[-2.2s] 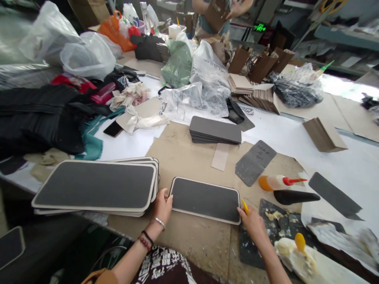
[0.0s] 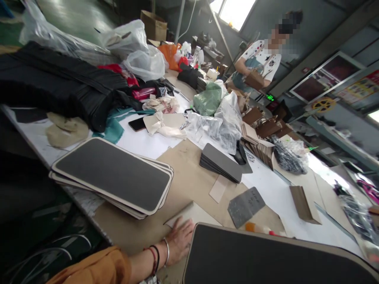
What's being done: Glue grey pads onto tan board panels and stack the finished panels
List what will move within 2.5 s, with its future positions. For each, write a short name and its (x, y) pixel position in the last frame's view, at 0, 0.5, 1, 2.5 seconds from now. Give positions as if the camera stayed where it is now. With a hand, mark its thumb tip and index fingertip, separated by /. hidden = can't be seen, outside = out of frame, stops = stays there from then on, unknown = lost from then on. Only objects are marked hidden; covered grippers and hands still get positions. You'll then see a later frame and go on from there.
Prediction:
tan panel with grey pad attached: hidden (243, 264) (191, 244) (187, 239)
yellow-handled glue brush: hidden hidden outside (227, 281)

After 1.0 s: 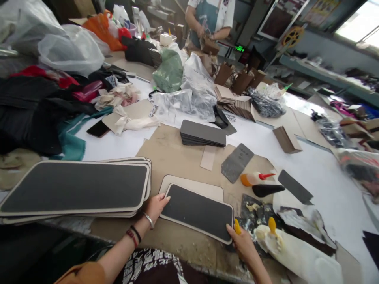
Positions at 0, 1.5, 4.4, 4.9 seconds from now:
tan panel with grey pad attached: (197, 212) (193, 210) (81, 187) (81, 187)
yellow-handled glue brush: (237, 227) (233, 225) (183, 199) (197, 196)
right hand: (227, 225)/(231, 235) (225, 223)/(226, 231) (179, 184)/(175, 193) (200, 188)/(197, 192)

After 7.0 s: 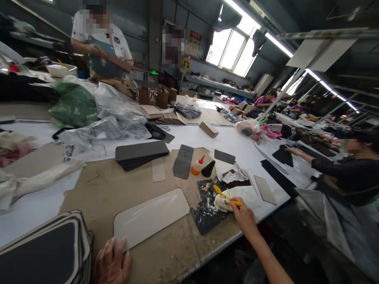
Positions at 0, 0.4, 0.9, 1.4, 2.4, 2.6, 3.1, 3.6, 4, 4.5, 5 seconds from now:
yellow-handled glue brush: (232, 202) (225, 200) (217, 203) (207, 206) (143, 209) (138, 208) (181, 193) (165, 210) (118, 244) (171, 219) (185, 210)
left hand: (125, 254)/(125, 241) (126, 252)/(126, 239) (125, 253)/(126, 238) (124, 252)/(126, 237) (124, 249)/(125, 237) (125, 251)/(126, 237) (125, 250)/(125, 237) (122, 257)/(124, 241) (117, 267)/(120, 248) (118, 264)/(123, 250) (117, 267)/(122, 249)

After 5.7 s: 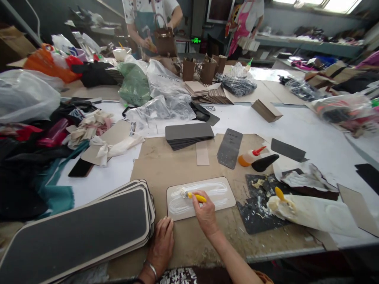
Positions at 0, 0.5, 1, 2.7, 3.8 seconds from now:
dark grey pad: (189, 131) (189, 131) (189, 131) (187, 129) (208, 220)
yellow-handled glue brush: (194, 196) (226, 203) (200, 214) (195, 135) (260, 229)
right hand: (195, 195)/(193, 194) (226, 204)/(223, 202) (203, 213)/(200, 213) (192, 133)/(191, 135) (248, 221)/(251, 228)

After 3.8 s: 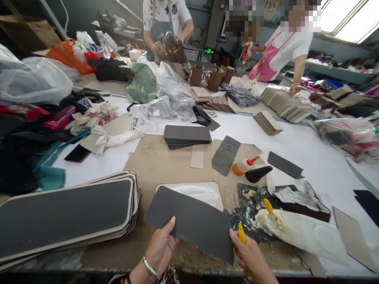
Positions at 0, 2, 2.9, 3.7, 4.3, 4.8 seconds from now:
dark grey pad: (191, 222) (188, 199) (190, 200) (192, 200) hidden hidden
yellow-handled glue brush: (243, 239) (225, 192) (225, 192) hidden hidden hidden
left hand: (176, 218)/(175, 209) (158, 203)/(154, 203) (158, 201)/(154, 206) (161, 200)/(159, 206) unknown
right hand: (232, 228)/(234, 237) (222, 196)/(223, 196) (220, 194)/(223, 198) unknown

